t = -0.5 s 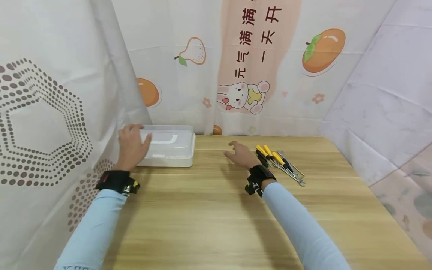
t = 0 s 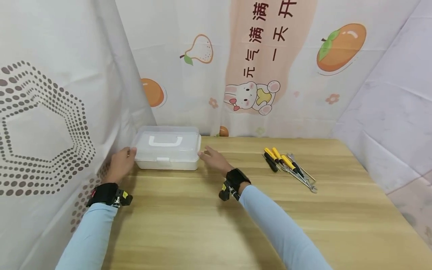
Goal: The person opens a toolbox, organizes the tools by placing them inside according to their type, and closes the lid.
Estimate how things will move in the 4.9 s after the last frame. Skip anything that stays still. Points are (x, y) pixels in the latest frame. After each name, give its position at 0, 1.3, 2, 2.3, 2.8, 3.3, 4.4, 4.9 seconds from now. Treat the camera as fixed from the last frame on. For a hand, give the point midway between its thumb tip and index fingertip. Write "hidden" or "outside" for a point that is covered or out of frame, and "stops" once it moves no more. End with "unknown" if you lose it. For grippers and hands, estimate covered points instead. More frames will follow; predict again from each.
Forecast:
white plastic toolbox with clear lid: (167, 148) (224, 180) stops
left hand: (134, 148) (190, 190) (194, 182) (197, 183) stops
right hand: (205, 149) (268, 187) (255, 194) (237, 202) (230, 198) (227, 201) (235, 199) (230, 204)

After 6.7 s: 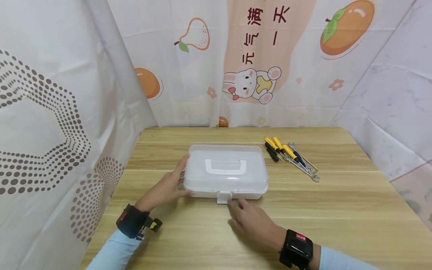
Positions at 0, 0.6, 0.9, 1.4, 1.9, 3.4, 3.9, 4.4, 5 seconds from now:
left hand: (195, 175) (194, 181) (194, 186) (191, 187) (189, 181) (191, 188) (191, 187) (191, 186) (186, 195)
right hand: (233, 213) (262, 183) (264, 186) (263, 187) (264, 186) (264, 132) (259, 139) (261, 142) (303, 167)

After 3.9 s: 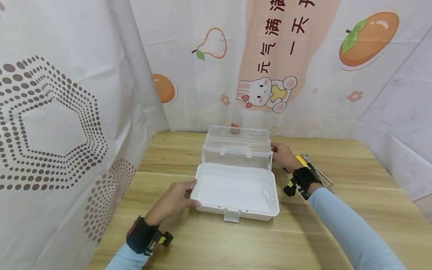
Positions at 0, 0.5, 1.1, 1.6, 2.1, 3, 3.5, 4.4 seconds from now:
yellow-handled screwdriver: (304, 163) (304, 163) (304, 163) (309, 168) (305, 171) (311, 161) (306, 159) (293, 161)
left hand: (202, 193) (202, 192) (196, 201) stops
right hand: (272, 148) (274, 150) (318, 179) (321, 181) (323, 182) (326, 177) (321, 173) (313, 174)

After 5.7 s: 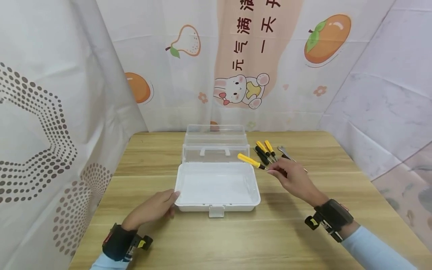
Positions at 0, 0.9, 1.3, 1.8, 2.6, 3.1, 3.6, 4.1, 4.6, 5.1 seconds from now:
yellow-handled screwdriver: (254, 163) (249, 166) (247, 168) (246, 172) (242, 175) (239, 177) (238, 178) (236, 180) (234, 182) (233, 183)
right hand: (273, 173) (268, 176) (266, 177) (265, 180) (262, 183) (259, 184) (258, 186) (256, 188) (254, 189) (253, 191)

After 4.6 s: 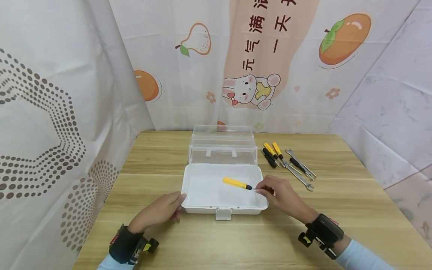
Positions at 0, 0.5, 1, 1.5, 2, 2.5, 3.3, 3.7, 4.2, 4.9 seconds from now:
yellow-handled screwdriver: (241, 184) (240, 186) (238, 188) (236, 191) (236, 195) (236, 202) hidden hidden hidden hidden
yellow-handled screwdriver: (278, 151) (278, 151) (278, 151) (278, 151) (278, 151) (278, 151) (278, 151) (278, 151) (282, 151) (287, 148)
right hand: (261, 193) (260, 195) (259, 196) (256, 198) (256, 200) (256, 203) (262, 194) (292, 165) (295, 167) (297, 166)

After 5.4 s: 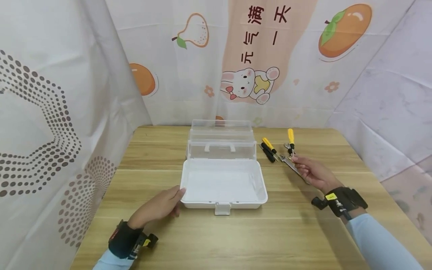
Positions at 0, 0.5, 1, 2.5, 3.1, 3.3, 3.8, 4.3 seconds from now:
yellow-handled screwdriver: (292, 140) (293, 142) (276, 154) (253, 172) (250, 175) stops
right hand: (299, 159) (296, 165) (290, 171) (276, 182) (273, 184) stops

